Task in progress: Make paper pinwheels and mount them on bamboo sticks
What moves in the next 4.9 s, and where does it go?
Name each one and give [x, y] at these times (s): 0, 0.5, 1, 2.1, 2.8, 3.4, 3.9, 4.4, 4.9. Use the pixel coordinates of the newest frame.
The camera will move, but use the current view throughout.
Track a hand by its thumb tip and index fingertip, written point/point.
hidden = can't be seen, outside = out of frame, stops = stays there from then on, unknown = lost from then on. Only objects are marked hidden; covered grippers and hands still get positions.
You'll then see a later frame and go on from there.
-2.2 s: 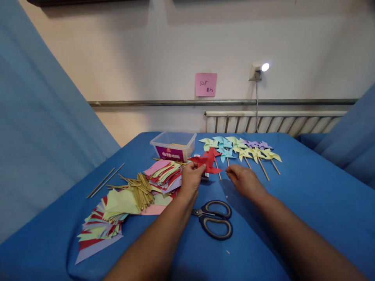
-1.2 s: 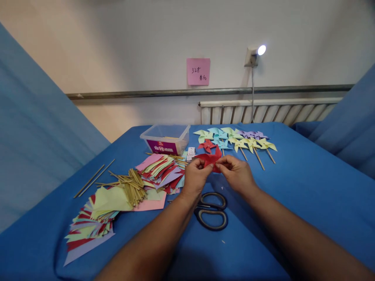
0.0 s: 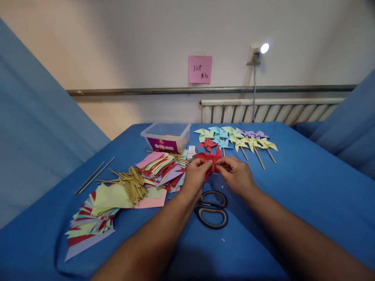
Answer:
right hand: [217, 166]/[214, 167] [217, 167]/[215, 167] [218, 161]/[220, 162] [217, 164]/[218, 164] [218, 163]/[217, 165] [219, 164]/[217, 165] [217, 164]/[217, 167] [217, 163]/[218, 166] [215, 161]/[218, 157]

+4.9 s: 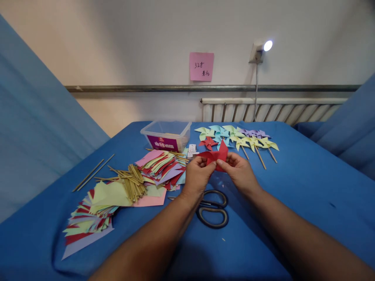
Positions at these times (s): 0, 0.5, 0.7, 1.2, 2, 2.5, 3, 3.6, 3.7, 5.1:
red paper pinwheel: [216, 158] [217, 158] [216, 158] [218, 158] [218, 160] [223, 153] [217, 152] [208, 153] [208, 155] hidden
small metal pin: hidden hidden hidden hidden [218, 160] [224, 154] hidden hidden hidden hidden
left hand: [220, 162]/[215, 160] [220, 163]/[216, 159] [219, 163]/[216, 159] [219, 162]/[215, 161] [219, 161]/[211, 164] [217, 158]/[211, 155] [224, 166]/[223, 157] [209, 154]/[207, 156] [209, 153]/[207, 156] unknown
right hand: [217, 160]/[219, 156] [217, 160]/[218, 161] [217, 160]/[218, 162] [217, 160]/[219, 159] [226, 154]/[221, 156] [224, 154]/[223, 154] [222, 159]/[220, 159] [210, 172]/[206, 160] [218, 168]/[213, 158] [188, 177]/[181, 174]

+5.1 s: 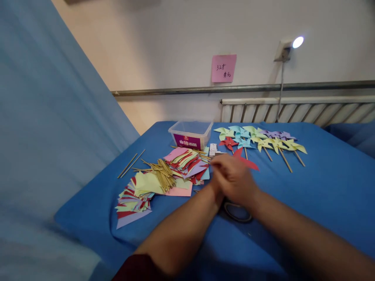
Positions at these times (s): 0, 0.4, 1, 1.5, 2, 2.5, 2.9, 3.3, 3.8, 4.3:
red paper pinwheel: hidden hidden hidden [211, 138] [238, 151] [237, 157] [237, 159] [239, 157] stops
bamboo stick: hidden hidden hidden [229, 167] [248, 191] [255, 176] [249, 177] stops
right hand: [216, 169]/[210, 165] [173, 187]/[171, 178] [220, 171]/[215, 164] [236, 177]/[231, 174] [239, 169]/[238, 172] [247, 162]/[246, 168] [245, 164]/[243, 168] stops

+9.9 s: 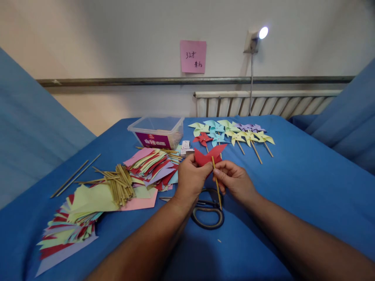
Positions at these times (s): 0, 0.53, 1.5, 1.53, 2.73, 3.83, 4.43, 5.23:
bamboo stick: [217, 183] [215, 181] [213, 180] [213, 180] [212, 180] [216, 165] [216, 164] [213, 181]

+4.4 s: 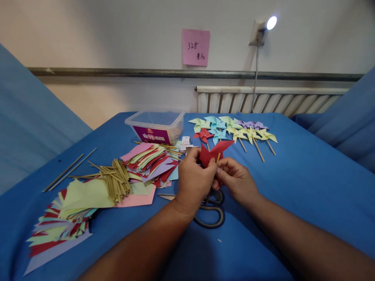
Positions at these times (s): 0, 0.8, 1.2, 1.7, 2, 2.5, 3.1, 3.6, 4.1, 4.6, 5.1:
bamboo stick: [217, 161] [214, 178] [215, 179] [215, 179] [215, 179] [215, 179] [214, 176] [216, 174] [217, 174] [219, 173] [222, 170]
right hand: [213, 168]/[216, 171] [215, 166]/[215, 171] [216, 165]/[214, 172] [217, 165]/[214, 173] [216, 166]/[215, 173] [215, 165]/[215, 172] [215, 166]/[215, 171] [215, 165]/[217, 172] [215, 165]/[219, 172] [216, 163]/[221, 171] [218, 159]/[223, 167]

